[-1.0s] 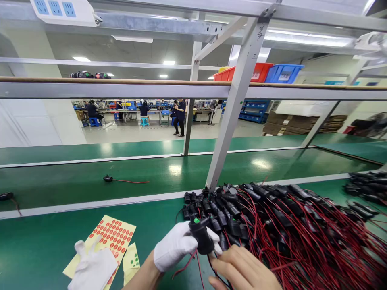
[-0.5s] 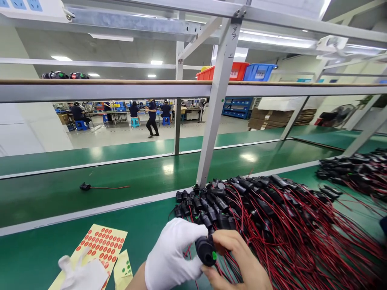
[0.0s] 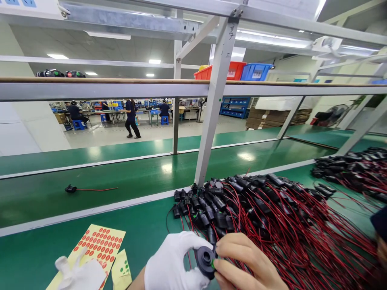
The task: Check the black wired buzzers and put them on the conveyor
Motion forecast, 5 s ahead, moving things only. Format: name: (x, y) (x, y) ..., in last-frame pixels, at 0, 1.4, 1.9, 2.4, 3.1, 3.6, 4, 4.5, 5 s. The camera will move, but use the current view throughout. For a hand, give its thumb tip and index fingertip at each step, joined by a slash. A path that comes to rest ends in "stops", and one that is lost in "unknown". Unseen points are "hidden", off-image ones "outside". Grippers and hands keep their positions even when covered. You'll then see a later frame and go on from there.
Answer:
black wired buzzer: (206, 261) (210, 251) (120, 178) (65, 202) stops
black wired buzzer: hidden hidden hidden (186, 207) (185, 218) (180, 219) (193, 233) (202, 245) (203, 247)
left hand: (206, 274)/(213, 262) (212, 263)/(207, 255) (128, 165)/(131, 165) (146, 188)/(154, 191) (182, 210)/(188, 211) (175, 215)/(191, 210) (203, 246)/(191, 205) (206, 257)/(206, 223) (205, 254)/(200, 216)
right hand: (226, 262)/(214, 269) (223, 252)/(210, 238) (234, 229)/(230, 229) (183, 202)/(187, 204) (200, 237)/(189, 225) unknown

